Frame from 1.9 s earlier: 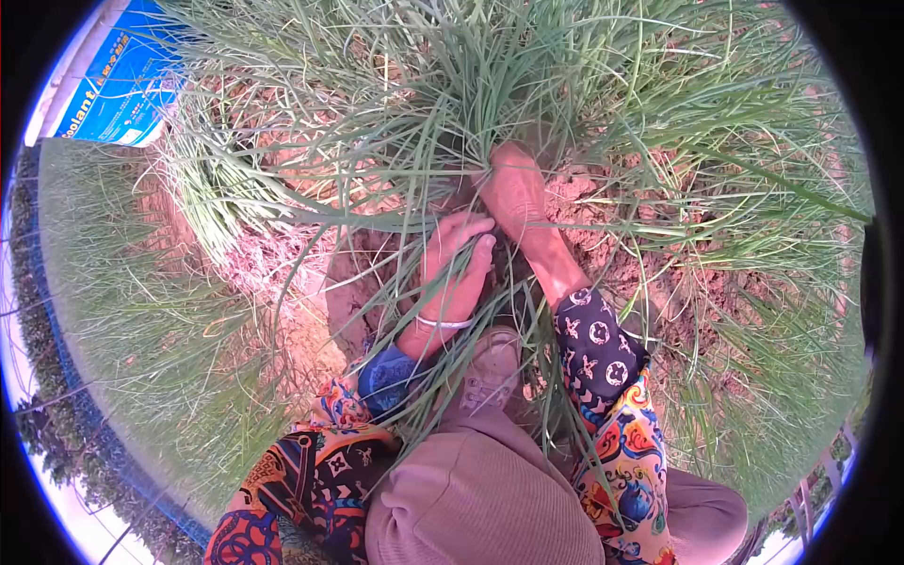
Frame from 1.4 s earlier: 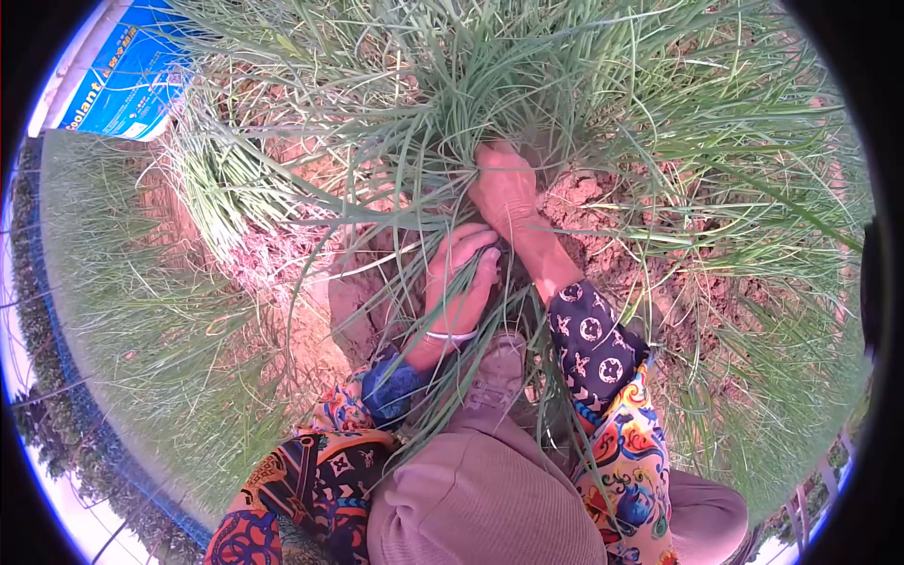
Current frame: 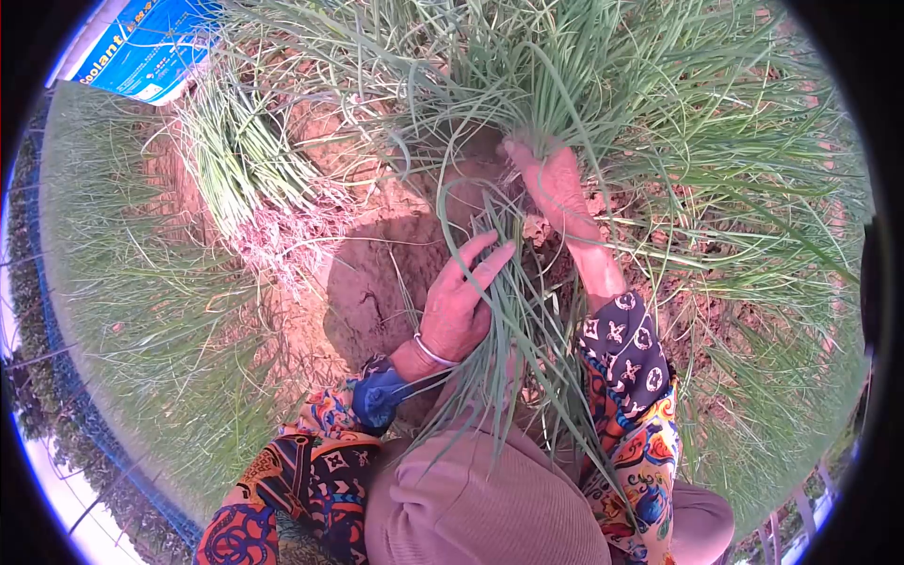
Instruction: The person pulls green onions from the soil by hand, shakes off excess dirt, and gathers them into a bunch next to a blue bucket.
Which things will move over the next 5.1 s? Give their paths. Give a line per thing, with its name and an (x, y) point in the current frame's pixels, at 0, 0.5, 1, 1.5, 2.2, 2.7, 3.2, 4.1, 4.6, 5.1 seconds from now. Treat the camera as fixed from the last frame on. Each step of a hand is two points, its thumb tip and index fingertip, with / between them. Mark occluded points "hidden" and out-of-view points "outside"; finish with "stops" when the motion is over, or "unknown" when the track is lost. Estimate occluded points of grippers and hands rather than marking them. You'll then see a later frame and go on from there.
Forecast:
bunch of green onions: (545, 107) (476, 135) (600, 129) (177, 246) (248, 168) (240, 150) (240, 150) (240, 150) hidden hidden
left hand: (492, 286)/(510, 247) (482, 291)/(478, 242) (469, 285)/(447, 214) (153, 236)/(182, 222) (327, 260)/(304, 235) (502, 377)/(494, 343) (287, 303)/(273, 279) (442, 196)/(444, 169) (533, 109)/(542, 97) (555, 120)/(576, 85)
right hand: (509, 146)/(511, 144) (492, 190)/(496, 176) (566, 172)/(540, 194) (428, 337)/(418, 252) (686, 502)/(708, 471) (677, 530)/(685, 514) (681, 484)/(689, 466) (531, 187)/(536, 171) (551, 138)/(543, 134) (613, 161)/(609, 150)

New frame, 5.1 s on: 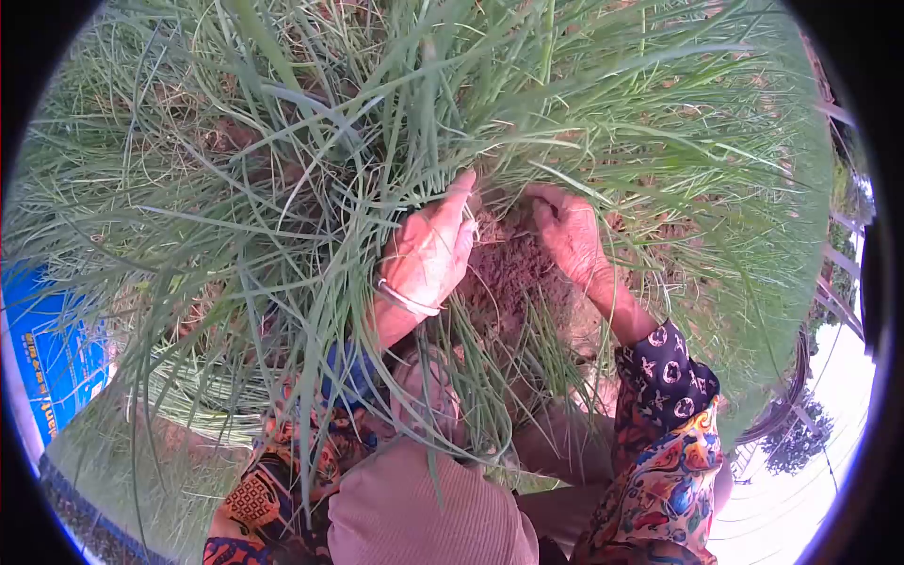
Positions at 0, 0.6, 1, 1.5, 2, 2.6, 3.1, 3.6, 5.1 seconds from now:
bunch of green onions: hidden hidden (540, 140) (540, 140) (545, 134) (567, 132) (570, 125) (561, 126) (552, 96)
left hand: (468, 224)/(472, 170) (469, 311)/(465, 280) (414, 316)/(403, 307) (367, 262)/(385, 241) (406, 271)/(405, 253) (408, 269)/(409, 252) (417, 293)/(425, 252) (413, 297)/(427, 255) (416, 302)/(429, 259)
right hand: (539, 210)/(528, 193) (536, 234)/(529, 228) (519, 237)/(501, 218) (560, 217)/(555, 212) (534, 206)/(535, 195) (544, 211)/(544, 194) (545, 219)/(550, 199) (539, 214)/(543, 186) (531, 179)/(522, 169)

